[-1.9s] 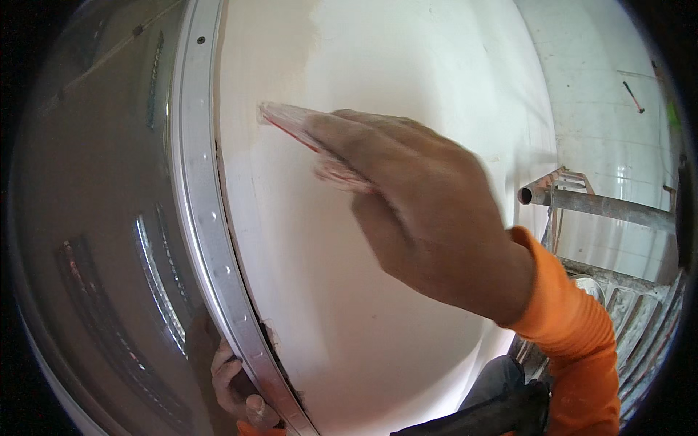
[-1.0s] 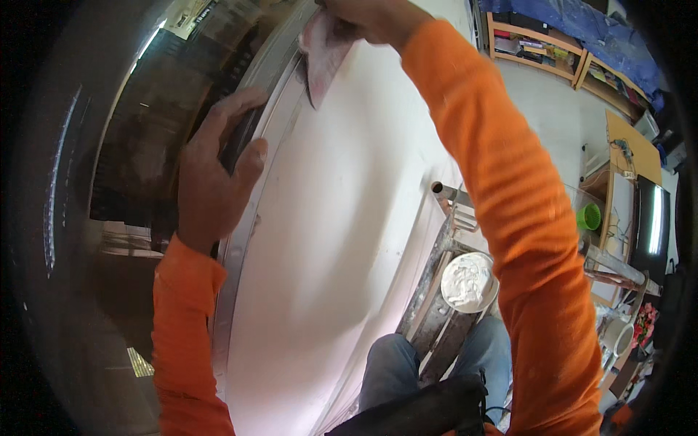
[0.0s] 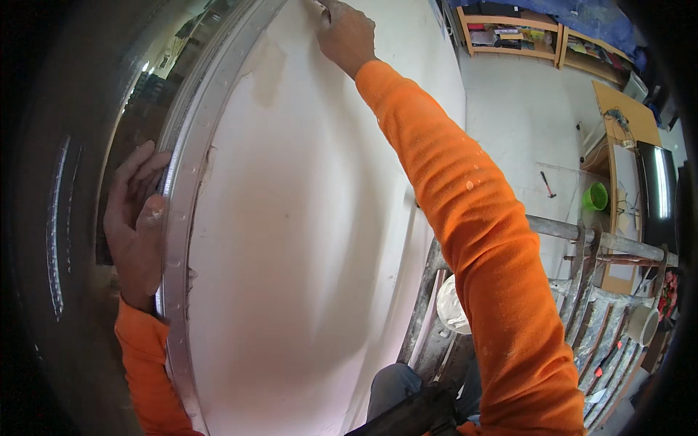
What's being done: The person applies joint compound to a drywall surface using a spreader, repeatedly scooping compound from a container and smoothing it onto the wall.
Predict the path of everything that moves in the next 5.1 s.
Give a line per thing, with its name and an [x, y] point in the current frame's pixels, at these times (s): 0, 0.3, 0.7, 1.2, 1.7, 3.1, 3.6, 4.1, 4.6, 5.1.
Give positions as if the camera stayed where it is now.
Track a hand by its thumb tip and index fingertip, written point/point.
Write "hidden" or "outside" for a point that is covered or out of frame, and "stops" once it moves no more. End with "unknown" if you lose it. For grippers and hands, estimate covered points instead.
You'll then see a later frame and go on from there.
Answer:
red plastic spreader: [323, 9] [315, 24] [281, 71] [260, 165] [292, 100] [250, 155] [314, 17] [288, 37] [274, 186] [258, 182]
left hand: [164, 196]/[149, 146] [170, 197]/[146, 148] [166, 188]/[148, 139] [147, 191]/[131, 149] [147, 195]/[130, 149] [150, 190]/[136, 149] [154, 190]/[136, 150] [150, 191]/[134, 147] [150, 187]/[142, 145] [145, 184]/[146, 139]
right hand: [325, 17]/outside [312, 24]/[303, 6] [298, 82]/[274, 62] [291, 189]/[252, 159] [262, 122]/[253, 94] [260, 175]/[234, 160] [323, 12]/[322, 15] [291, 40]/[287, 39] [293, 208]/[264, 187] [225, 212]/[221, 166]

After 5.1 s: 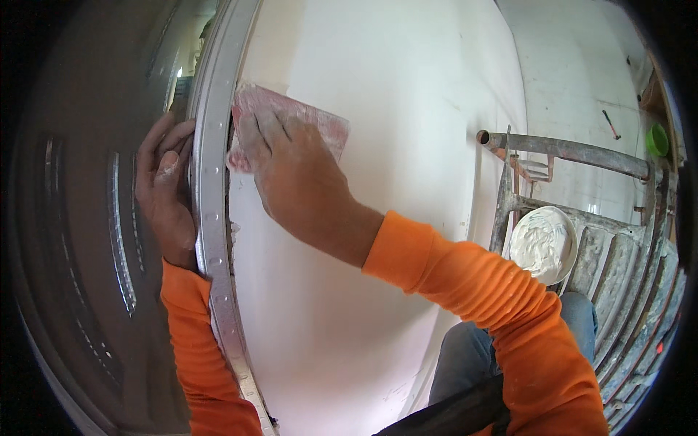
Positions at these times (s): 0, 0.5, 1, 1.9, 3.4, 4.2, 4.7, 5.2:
red plastic spreader: [289, 129] [308, 42] [322, 151] [340, 63] [300, 190] [301, 150] [267, 133] [326, 35]
left hand: [172, 153]/[171, 118] [173, 142]/[179, 114] [165, 140]/[184, 109] [172, 132]/[197, 103] [120, 165]/[165, 122] [125, 163]/[167, 124] [139, 149]/[172, 108] [141, 155]/[169, 110]
right hand: [261, 164]/[248, 121] [318, 66]/[299, 52] [328, 118]/[321, 119] [347, 6]/[340, 17] [294, 241]/[266, 205] [304, 206]/[294, 186] [259, 81]/[258, 78] [324, 4]/[311, 11]

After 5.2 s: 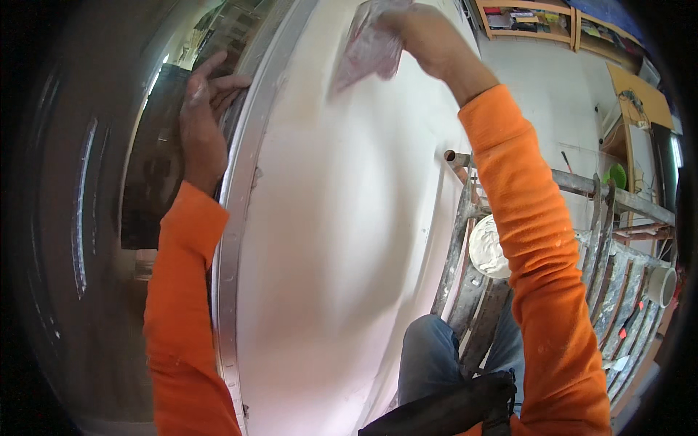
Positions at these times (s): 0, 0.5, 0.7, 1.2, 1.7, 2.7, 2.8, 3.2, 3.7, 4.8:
red plastic spreader: [368, 46] [320, 56] [304, 99] [343, 91] [341, 81] [309, 159] [302, 234] [508, 279] [499, 232] [529, 254]
left hand: [198, 81]/[223, 60] [187, 80]/[222, 64] [193, 75]/[224, 62] [192, 80]/[218, 63] [186, 82]/[222, 66] [192, 77]/[226, 63] [199, 79]/[227, 65] [225, 84]/[218, 69] [459, 288]/[460, 276] [440, 302]/[451, 300]
right hand: [374, 24]/[363, 25] [338, 76]/[315, 51] [324, 117]/[298, 91] [328, 115]/[318, 77] [353, 104]/[337, 72] [294, 209]/[287, 168] [296, 278]/[279, 239] [515, 272]/[507, 254] [510, 239]/[503, 235] [526, 244]/[516, 240]

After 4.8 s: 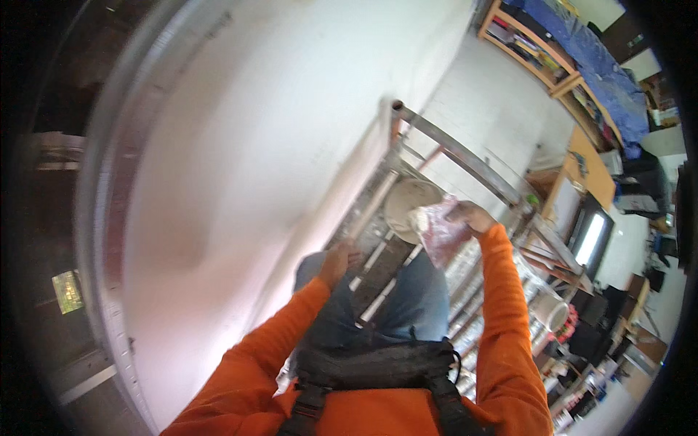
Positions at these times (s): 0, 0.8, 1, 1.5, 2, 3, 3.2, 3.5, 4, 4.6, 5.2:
red plastic spreader: [438, 229] [216, 87] [164, 96] [314, 67] [248, 80] [189, 35] [265, 18] outside [285, 41] [343, 20] outside
left hand: [338, 244]/[347, 245] [125, 282]/[95, 226] [129, 285]/[96, 223] [117, 268]/[90, 193] [96, 272]/[83, 192] [99, 263]/[69, 198] [92, 264]/[66, 192] [87, 284]/[74, 199] [99, 285]/[74, 198] [94, 287]/[77, 201] [85, 286]/[71, 207]
right hand: [439, 219]/[430, 211] [208, 106]/[222, 66] [190, 49]/[201, 47] [327, 61]/[316, 41] [219, 106]/[226, 53] [225, 9]/[224, 0] [300, 15]/outside outside [250, 67]/[255, 15] [304, 22]/outside [387, 2]/outside

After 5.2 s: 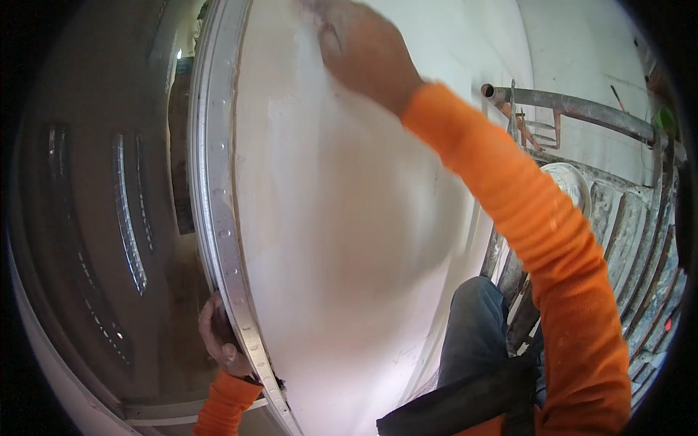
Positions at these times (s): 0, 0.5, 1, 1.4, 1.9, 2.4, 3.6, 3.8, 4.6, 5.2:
red plastic spreader: [314, 13] [293, 96] [291, 102] [266, 161] [262, 144] [259, 128] [282, 262] [265, 241] [290, 157] [303, 294]
left hand: [228, 348]/[215, 301] [228, 349]/[213, 306] [230, 351]/[214, 300] [235, 350]/[215, 300] [236, 349]/[220, 300] [252, 339]/[211, 302] [265, 382]/[248, 364] [285, 385]/[265, 379] [245, 336]/[231, 306] [238, 344]/[216, 314]
right hand: [331, 30]/[304, 5] [267, 132]/[251, 102] [310, 135]/[285, 114] [263, 202]/[233, 170] outside [273, 150]/[258, 130] [259, 248]/[257, 231] [244, 240]/[237, 233] [310, 175]/[279, 146] [325, 304]/[292, 295]

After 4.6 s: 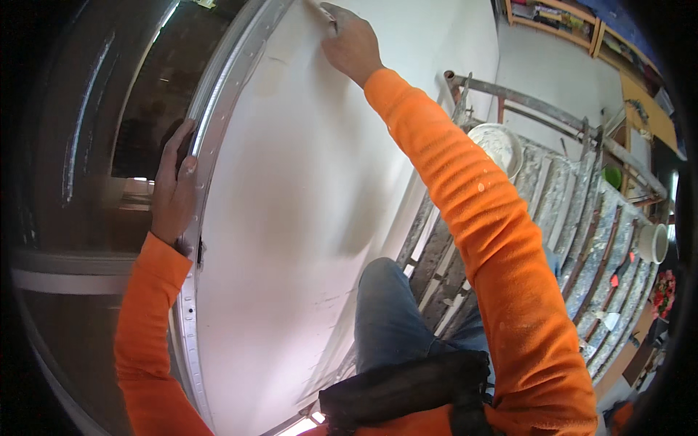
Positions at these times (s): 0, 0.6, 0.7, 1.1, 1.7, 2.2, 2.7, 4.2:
red plastic spreader: [325, 15] [286, 104] [316, 77] [285, 131] [286, 88] [312, 42] outside [240, 238]
left hand: [192, 158]/[192, 127] [181, 159]/[170, 133] [184, 159]/[172, 132] [181, 159]/[169, 133] [183, 161]/[169, 133] [186, 159]/[178, 132] [190, 161]/[182, 133] [191, 156]/[189, 127]
right hand: [332, 29]/[321, 8] [298, 126]/[276, 100] [305, 95]/[294, 67] [274, 143]/[260, 112] [269, 114]/[260, 78] [298, 61]/[286, 36] [326, 19]/[318, 4] [265, 246]/[246, 218]

